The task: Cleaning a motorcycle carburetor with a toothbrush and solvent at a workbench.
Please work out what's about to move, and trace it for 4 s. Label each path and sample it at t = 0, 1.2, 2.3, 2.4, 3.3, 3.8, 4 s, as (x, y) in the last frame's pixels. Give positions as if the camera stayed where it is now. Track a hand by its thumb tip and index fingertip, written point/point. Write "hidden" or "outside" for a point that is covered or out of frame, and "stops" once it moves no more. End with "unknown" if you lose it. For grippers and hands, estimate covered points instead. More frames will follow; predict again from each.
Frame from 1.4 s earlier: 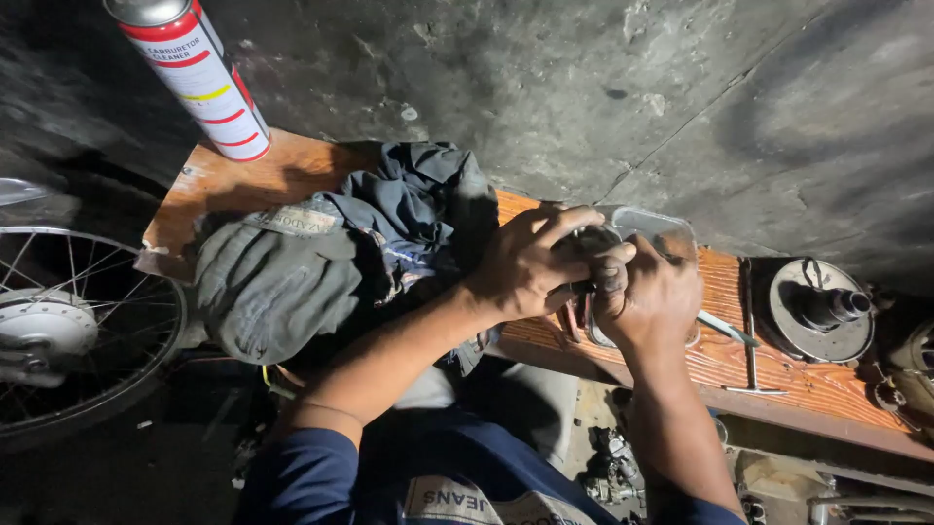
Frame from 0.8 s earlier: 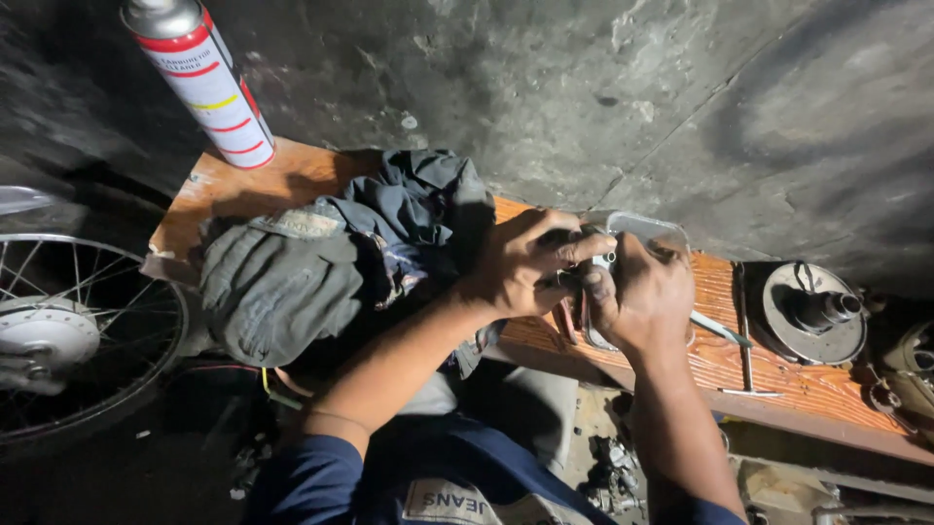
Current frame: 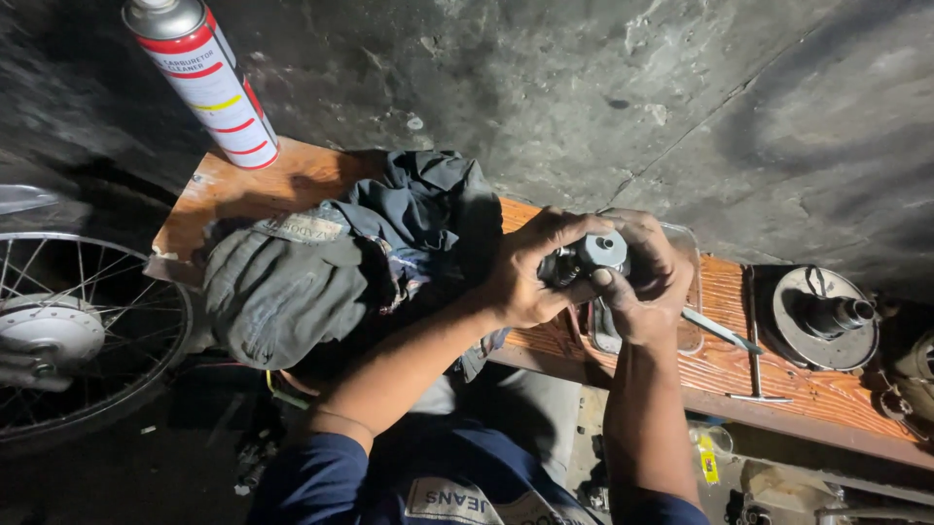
metal motorcycle carburetor: (591, 261) (596, 268) (601, 277) (603, 276) (605, 271) (597, 268) (595, 269)
left hand: (608, 281)/(608, 223) (595, 287)/(612, 243) (612, 305)/(624, 257) (611, 305)/(623, 257) (615, 301)/(630, 253) (611, 293)/(622, 248) (605, 293)/(615, 251)
right hand: (592, 272)/(601, 225) (580, 279)/(609, 243) (601, 296)/(598, 235) (606, 295)/(598, 236) (619, 289)/(605, 229) (599, 292)/(619, 207) (606, 287)/(593, 219)

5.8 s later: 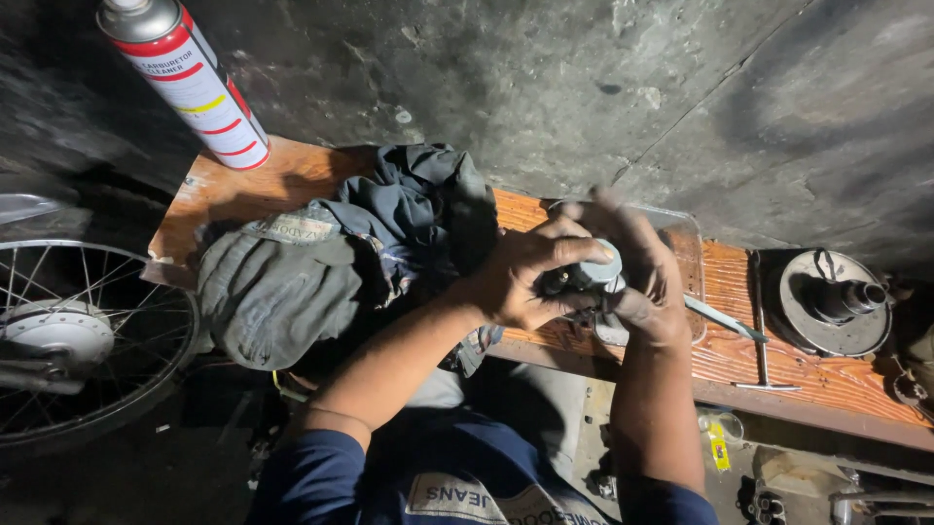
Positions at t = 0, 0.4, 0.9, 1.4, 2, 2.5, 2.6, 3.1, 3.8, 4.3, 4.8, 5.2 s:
metal motorcycle carburetor: (590, 274) (592, 270) (589, 274) (592, 271) (589, 291) (587, 280) (587, 279) (583, 285) (587, 270) (570, 236) (580, 226) (576, 229)
left hand: (593, 302)/(606, 260) (598, 295)/(606, 257) (601, 302)/(610, 252) (605, 296)/(614, 255) (592, 327)/(617, 271) (599, 312)/(617, 258) (598, 309)/(617, 257) (593, 315)/(620, 256) (594, 297)/(606, 241) (582, 240)/(567, 169) (558, 227)/(536, 209) (551, 224)/(539, 211)
right hand: (611, 302)/(601, 196) (597, 290)/(573, 229) (619, 317)/(641, 175) (597, 291)/(580, 228) (598, 319)/(565, 241) (592, 296)/(569, 237) (589, 291)/(568, 233) (608, 304)/(570, 244) (583, 279)/(578, 223) (563, 281)/(619, 201) (560, 275)/(629, 207) (553, 278)/(626, 214)

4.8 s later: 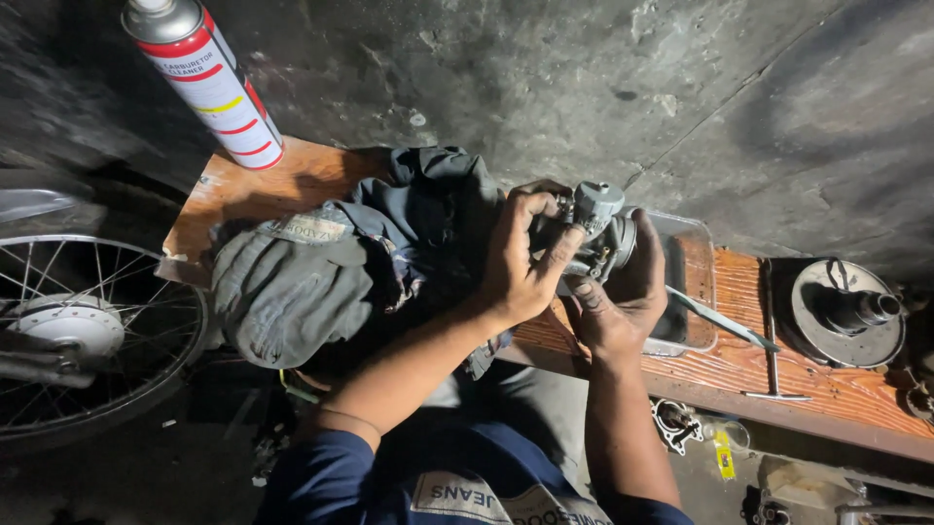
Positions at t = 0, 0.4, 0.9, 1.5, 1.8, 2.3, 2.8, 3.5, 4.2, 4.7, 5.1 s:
metal motorcycle carburetor: (594, 233) (590, 236) (593, 235) (592, 230) (591, 231) (576, 197) (545, 187) (563, 200) (557, 202) (552, 189) (550, 187)
grey-handled screwdriver: hidden hidden hidden hidden hidden hidden (587, 266) (592, 231) (651, 208) (684, 239) (678, 238)
left hand: (572, 234)/(550, 215) (565, 231)/(554, 217) (618, 270)/(572, 140) (586, 275)/(559, 203) (587, 278)/(564, 161) (563, 235)/(554, 164) (546, 221)/(523, 154) (573, 249)/(537, 174) (571, 245)/(532, 178) (557, 233)/(534, 179) (557, 232)/(529, 173)
right hand: (573, 282)/(644, 215) (566, 284)/(640, 222) (575, 256)/(661, 220) (597, 278)/(676, 217) (603, 277)/(660, 233) (562, 256)/(613, 255) (618, 244)/(633, 231) (591, 260)/(589, 261) (641, 226)/(699, 172) (696, 238)/(769, 236) (692, 243)/(752, 234)

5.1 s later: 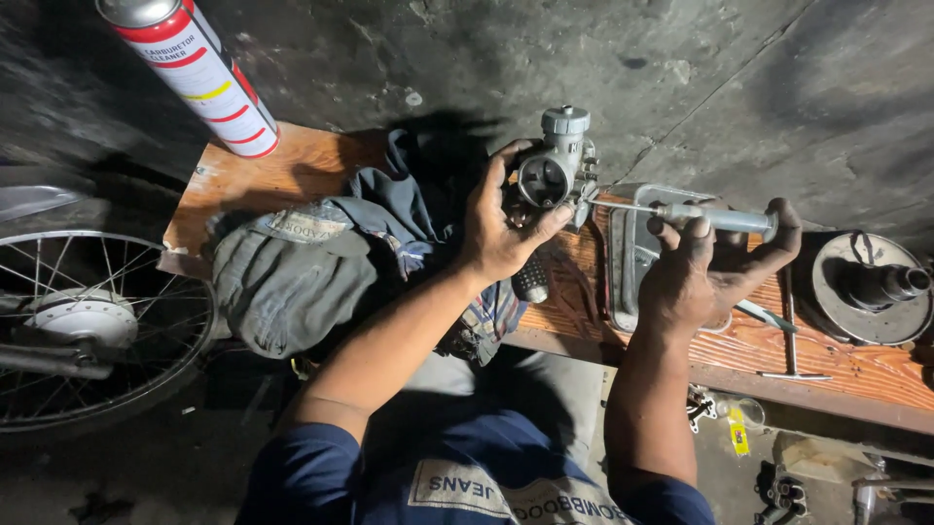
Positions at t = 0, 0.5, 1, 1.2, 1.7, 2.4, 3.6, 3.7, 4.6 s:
metal motorcycle carburetor: (556, 166) (554, 169) (557, 174) (556, 172) (556, 170) (551, 173) (540, 162) stops
grey-handled screwdriver: (693, 216) (687, 215) (690, 217) (689, 219) (686, 221) (682, 230) (654, 242) (655, 243) (649, 251)
left hand: (564, 214)/(533, 152) (562, 217)/(529, 151) (567, 219)/(533, 157) (566, 216)/(530, 156) (567, 216)/(533, 154) (571, 220)/(524, 154) (564, 209)/(518, 144) stops
right hand: (709, 221)/(774, 210) (701, 215)/(773, 214) (702, 215)/(773, 213) (700, 218)/(775, 220) (692, 216)/(771, 222) (687, 221)/(758, 232) (675, 248)/(684, 256) (675, 251)/(690, 262) (696, 276)/(688, 257)

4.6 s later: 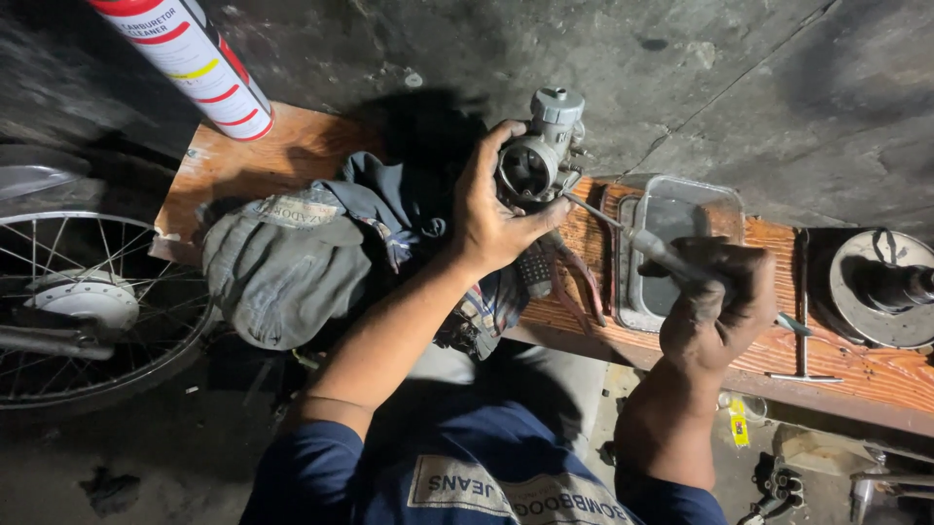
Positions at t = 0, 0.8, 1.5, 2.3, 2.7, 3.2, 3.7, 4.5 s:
right hand: (711, 285)/(702, 261) (666, 269)/(722, 250) (673, 276)/(738, 261) (661, 284)/(714, 256) (676, 284)/(729, 262) (663, 278)/(736, 254) (684, 276)/(723, 248) (679, 264)/(739, 251)

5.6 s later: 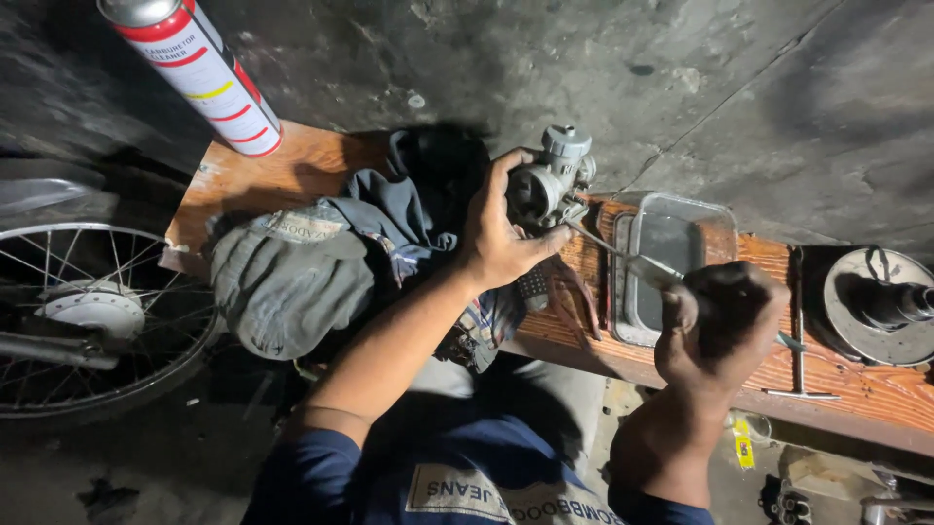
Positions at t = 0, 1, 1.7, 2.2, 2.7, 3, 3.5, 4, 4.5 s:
metal motorcycle carburetor: (552, 181) (545, 177) (536, 176) (540, 182) (536, 179) (526, 179) (536, 177) stops
left hand: (565, 232)/(528, 160) (561, 225)/(518, 156) (559, 222)/(500, 163) (565, 223)/(505, 168) (559, 222)/(506, 171) (559, 224)/(491, 179) (567, 228)/(502, 173) (572, 228)/(509, 171) (570, 233)/(514, 175)
right hand: (679, 292)/(725, 284) (675, 278)/(686, 282) (681, 272)/(670, 281) (692, 270)/(672, 280) (653, 280)/(669, 284) (676, 271)/(664, 285) (670, 282)/(675, 274) (674, 281)/(674, 276) (659, 296)/(687, 289)

